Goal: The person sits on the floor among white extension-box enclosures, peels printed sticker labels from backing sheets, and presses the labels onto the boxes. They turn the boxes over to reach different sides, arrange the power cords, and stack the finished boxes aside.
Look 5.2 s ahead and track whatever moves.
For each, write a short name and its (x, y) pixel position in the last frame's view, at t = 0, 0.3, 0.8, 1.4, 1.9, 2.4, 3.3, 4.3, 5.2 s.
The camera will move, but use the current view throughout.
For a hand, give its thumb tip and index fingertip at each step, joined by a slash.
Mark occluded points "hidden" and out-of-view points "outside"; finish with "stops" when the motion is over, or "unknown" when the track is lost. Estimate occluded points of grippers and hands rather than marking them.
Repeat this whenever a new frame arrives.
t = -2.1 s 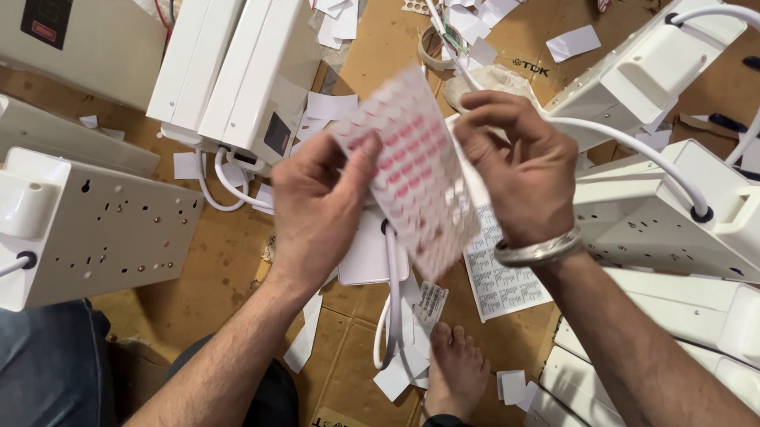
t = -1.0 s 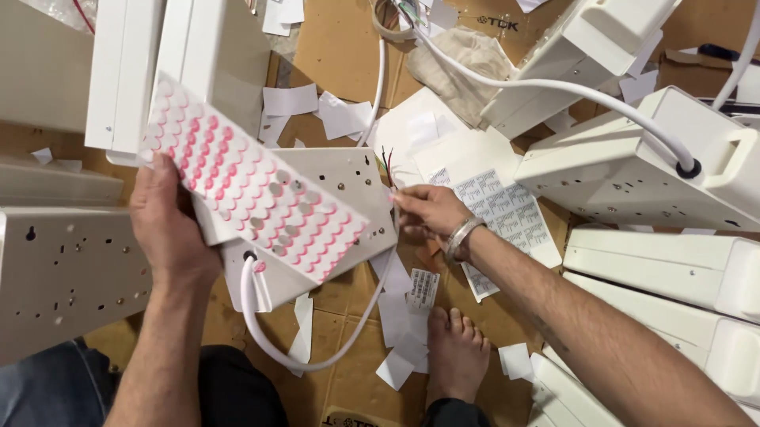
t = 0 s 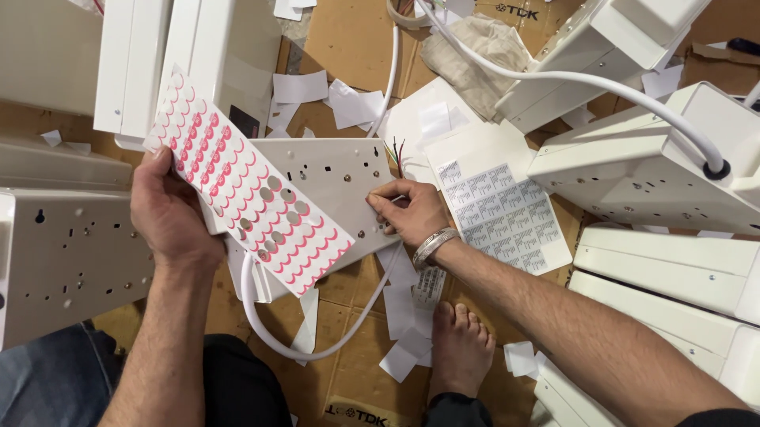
white metal enclosure box with power cord: (323, 199) (324, 198) (333, 230) (367, 214) (323, 196) (349, 217) (343, 176) (334, 176) (321, 176)
sheet of round pink stickers: (241, 187) (247, 186) (317, 151) (427, 179) (457, 265) (456, 298) (456, 298) (486, 239) (487, 292)
orange-brown notched template card: (439, 245) (439, 245) (439, 245) (439, 245) (439, 245) (439, 245) (439, 245) (439, 245) (396, 173)
small round pink sticker: (369, 198) (368, 196) hidden hidden hidden (413, 227) hidden hidden hidden
left hand: (157, 152)/(183, 125) (156, 152)/(183, 131) (222, 117)/(254, 97) (360, 136)/(351, 106) (327, 186)/(236, 109) (241, 223)/(227, 149) (328, 139)/(323, 102) (278, 105)/(298, 91) (264, 98)/(295, 92)
right hand: (372, 200)/(373, 199) (375, 192)/(379, 192) (401, 163)/(397, 155) (432, 168)/(422, 127) (410, 194)/(427, 167) (445, 157)/(420, 159) (313, 233)/(364, 105) (481, 209)/(491, 205) (443, 217)/(439, 206)

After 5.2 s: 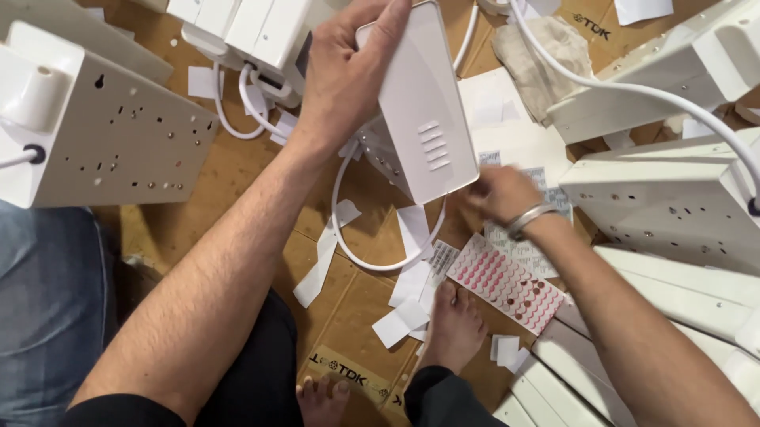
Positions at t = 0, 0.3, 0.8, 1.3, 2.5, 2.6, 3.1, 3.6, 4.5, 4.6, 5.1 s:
white metal enclosure box with power cord: (418, 109) (408, 103) (407, 97) (413, 88) (425, 99) (427, 99) (427, 105) (425, 104) (438, 96) stops
orange-brown notched template card: (496, 127) (513, 65) (417, 24) (430, 15) (415, 15) (415, 10) (412, 16) (425, 24) (457, 12) stops
left hand: (399, 8)/(412, 17) (381, 6)/outside (398, 29)/(396, 5) (402, 32)/(399, 9) (411, 29)/outside (410, 26)/outside (409, 26)/outside (416, 20)/(418, 5) (431, 19)/(433, 5) stops
right hand: (473, 197)/(471, 186) (539, 55)/(534, 37) (419, 17)/outside (459, 35)/(457, 20) (435, 27)/(445, 1) (434, 44)/outside (438, 34)/(443, 2) (487, 89)/(486, 76) (495, 158)/(502, 149) (496, 158)/(502, 150) (499, 159)/(506, 157)

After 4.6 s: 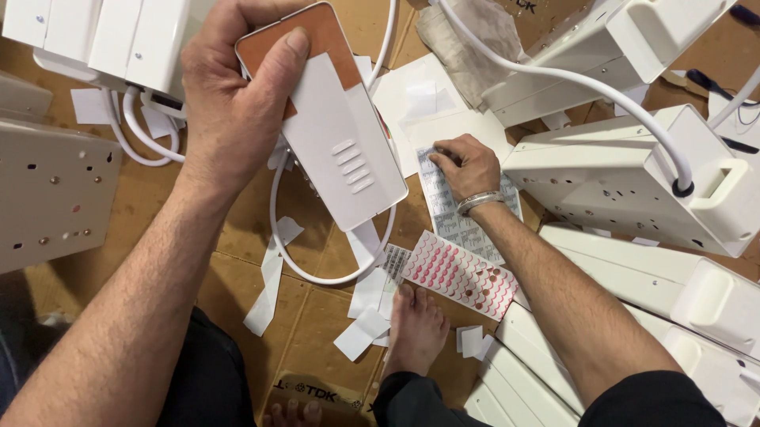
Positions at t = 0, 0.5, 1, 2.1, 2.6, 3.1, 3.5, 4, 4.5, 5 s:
white metal enclosure box with power cord: (328, 125) (326, 125) (329, 124) (328, 119) (328, 119) (324, 118) (328, 135) (336, 139) (337, 136) (343, 158)
orange-brown notched template card: (297, 43) (295, 44) (297, 42) (294, 37) (294, 40) (290, 39) (302, 50) (309, 60) (298, 55) (304, 96)
small silver printed label: (429, 160) (431, 158) (433, 157) (440, 151) (451, 148) (451, 149) (453, 128) (405, 32) (340, 13) (345, 44)
left hand: (297, 37)/(297, 22) (292, 41)/(293, 24) (297, 39)/(294, 21) (296, 36)/(296, 19) (296, 42)/(298, 21) (296, 41)/(296, 19) (300, 42)/(302, 22) (308, 63)/(315, 24) (297, 55)/(305, 17) (320, 74)/(332, 43)
right hand: (431, 157)/(436, 149) (434, 158)/(442, 155) (435, 156)/(441, 150) (442, 161)/(444, 139) (451, 161)/(459, 135) (453, 150)/(452, 145) (454, 131)/(451, 121) (400, 65)/(429, 10) (330, 62)/outside (342, 86)/(375, 17)

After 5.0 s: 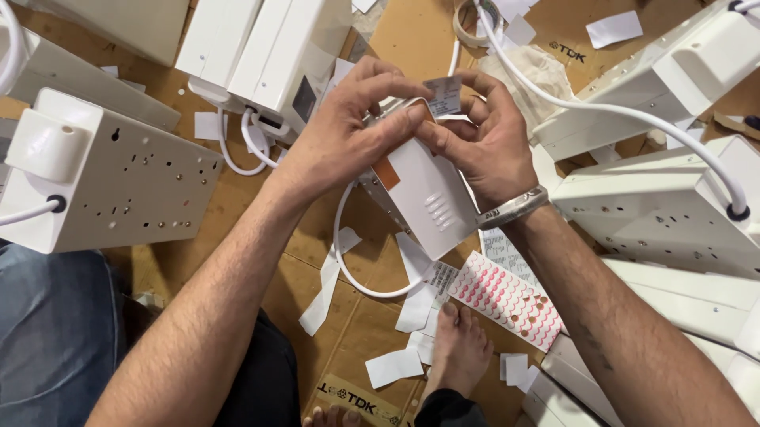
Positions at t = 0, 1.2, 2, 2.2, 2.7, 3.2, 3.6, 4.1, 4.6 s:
small silver printed label: (442, 96) (423, 151) (414, 159) stops
right hand: (427, 127)/(454, 75) (435, 160)/(460, 118) (426, 168)/(458, 120) stops

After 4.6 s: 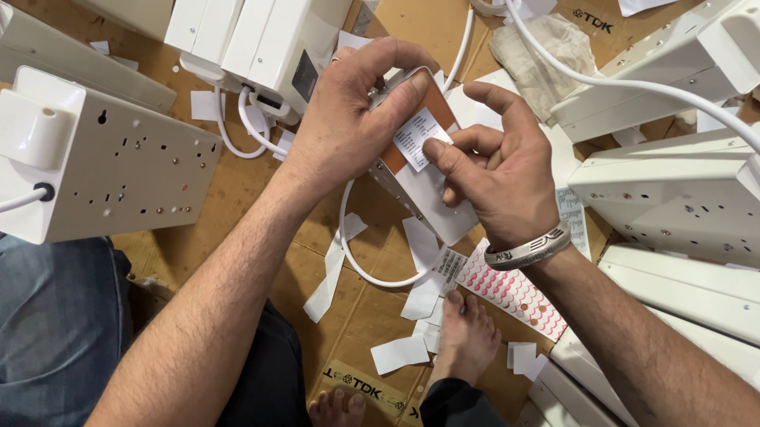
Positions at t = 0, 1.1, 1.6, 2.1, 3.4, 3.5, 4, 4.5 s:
white metal enclosure box with power cord: (422, 176) (422, 174) (424, 174) (422, 164) (412, 153) (411, 155) (405, 149) (402, 110)
orange-brown notched template card: (418, 101) (419, 101) (421, 102) (412, 98) (368, 23) (369, 19) (361, 13) (443, 296)
small silver printed label: (422, 139) (421, 139) (419, 139) (414, 136) (401, 132) (399, 131) (392, 123) (438, 68)
left hand: (420, 84)/(429, 71) (421, 86)/(428, 70) (422, 89)/(429, 69) (417, 84)/(422, 68) (355, 22)/(385, 36) (353, 19)/(385, 30) (344, 18)/(375, 25) (430, 290)/(430, 289)
right hand: (434, 149)/(468, 94) (431, 149)/(464, 96) (423, 145)/(458, 92) (418, 138)/(450, 100) (389, 126)/(410, 84) (404, 110)/(408, 87) (415, 123)/(420, 88) (408, 147)/(458, 35)

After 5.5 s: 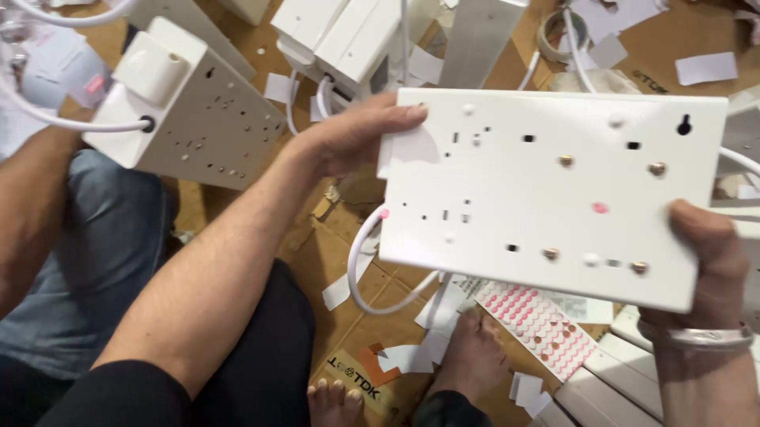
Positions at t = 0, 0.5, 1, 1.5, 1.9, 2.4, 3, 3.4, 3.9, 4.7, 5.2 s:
white metal enclosure box with power cord: (549, 193) (424, 184) (347, 184) (357, 273) (237, 182) (246, 158) (236, 150) (230, 142) (221, 140) stops
left hand: (425, 126)/(430, 102) (381, 187)/(351, 112) (308, 189)/(255, 102) (294, 274)/(348, 192) (238, 199)/(209, 115) (259, 151)/(206, 99) (251, 142)/(196, 82) (248, 132)/(191, 57) (444, 312)/(461, 305) unknown
right hand: (661, 212)/(633, 174) (505, 227)/(486, 219) (433, 185)/(398, 180) (409, 202)/(381, 248) (451, 205)/(413, 237) (457, 196)/(425, 218) (458, 200)/(429, 208) (447, 204)/(418, 205) (463, 158)/(420, 130) (485, 182)/(464, 174) (550, 193)/(534, 185)

